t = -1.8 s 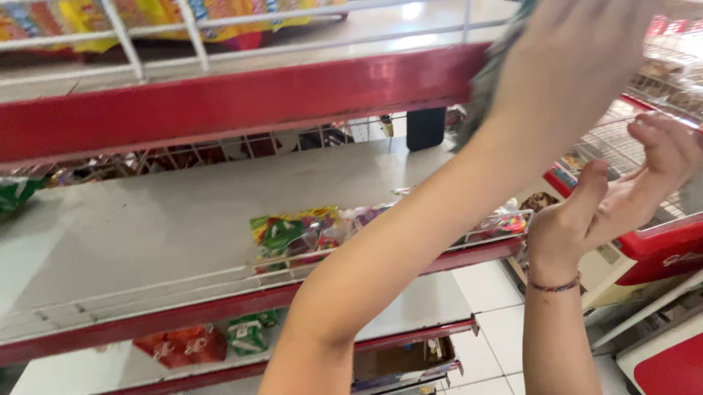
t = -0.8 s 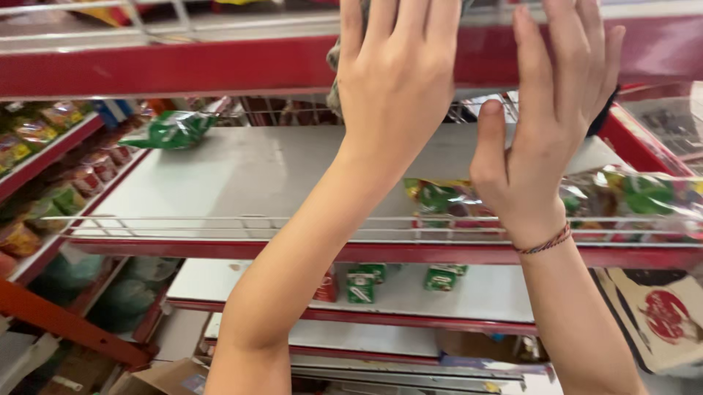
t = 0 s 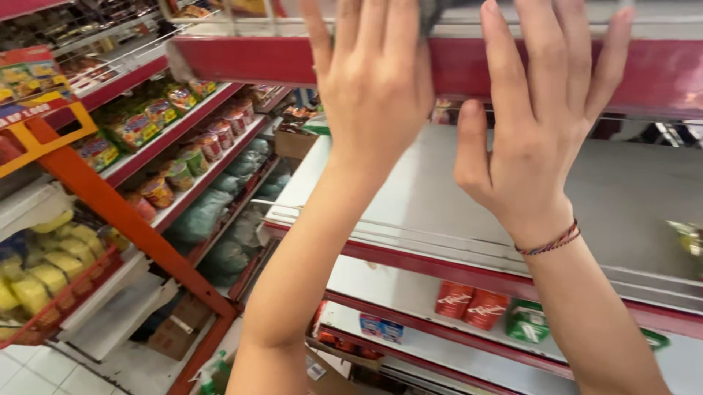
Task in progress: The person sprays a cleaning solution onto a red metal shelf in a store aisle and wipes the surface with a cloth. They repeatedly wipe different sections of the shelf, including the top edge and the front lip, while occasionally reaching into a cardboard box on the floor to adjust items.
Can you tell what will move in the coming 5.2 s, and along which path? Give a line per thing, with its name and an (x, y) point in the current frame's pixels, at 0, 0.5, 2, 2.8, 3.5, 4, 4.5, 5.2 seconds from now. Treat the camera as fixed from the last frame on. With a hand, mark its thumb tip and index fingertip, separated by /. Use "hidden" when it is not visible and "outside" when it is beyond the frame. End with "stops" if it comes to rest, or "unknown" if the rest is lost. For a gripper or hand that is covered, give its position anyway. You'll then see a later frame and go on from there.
green-gray checked cloth: (426, 16) (220, 37) (699, 83) outside outside outside outside (497, 73)
left hand: (415, 30)/outside (206, 26)/outside outside outside outside unknown
right hand: (474, 99)/(489, 10) (373, 108)/(368, 37) outside unknown

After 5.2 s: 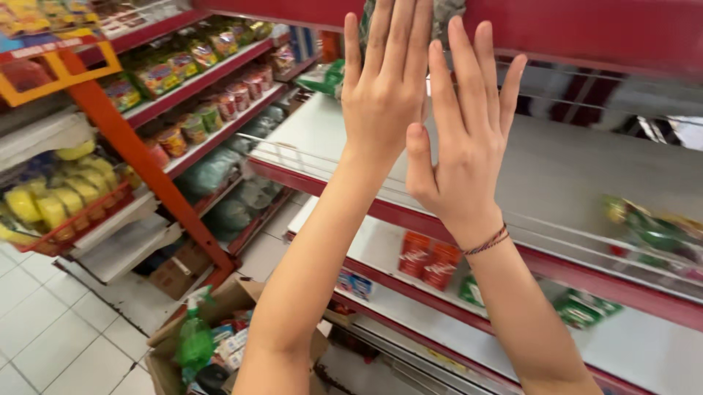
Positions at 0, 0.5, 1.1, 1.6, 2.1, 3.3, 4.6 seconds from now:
green-gray checked cloth: (437, 20) (281, 23) (242, 188) outside outside (224, 314) (232, 331)
olive-brown cloth: hidden hidden (252, 358) (252, 358) (252, 358) (257, 373) (195, 393)
left hand: (423, 42)/outside (260, 35)/outside (195, 212)/(199, 189) outside/(238, 376) outside (217, 338)/(220, 306) (181, 384)/(205, 379)
right hand: (419, 118)/(439, 46) (275, 110)/(278, 57) (256, 220)/(262, 195) (281, 343)/(278, 326) (288, 376)/(282, 359) (271, 390)/(277, 390) (261, 386)/(283, 381)

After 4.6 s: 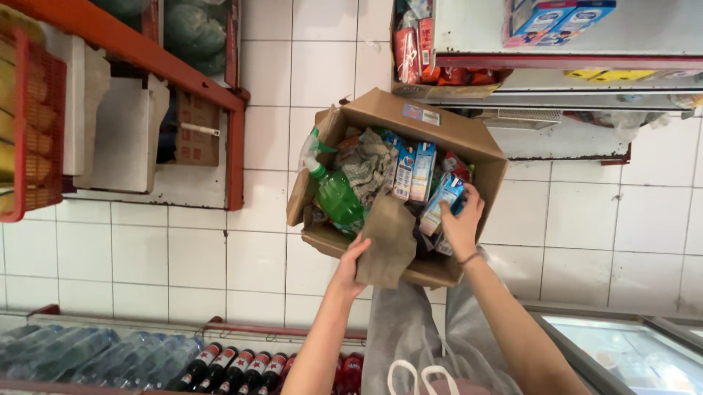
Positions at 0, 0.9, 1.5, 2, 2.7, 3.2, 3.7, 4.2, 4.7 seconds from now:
olive-brown cloth: (388, 241) (488, 203) outside (645, 234) outside outside (690, 228) (499, 241) (455, 221)
blue and white milk carton: (442, 204) (485, 241) (679, 233) outside outside outside (632, 228) (598, 168) (512, 215)
left hand: (369, 242)/(377, 224) (467, 254)/(472, 208) outside (639, 232)/(615, 217) outside (701, 178)/(680, 144) (700, 247)/(665, 179) (507, 255)/(504, 221) (383, 175)/(376, 146)
right hand: (440, 202)/(461, 187) (506, 227)/(488, 210) (678, 227)/outside outside outside outside/(681, 180) (657, 221)/(613, 183) (630, 158)/(578, 134) (523, 205)/(509, 192)

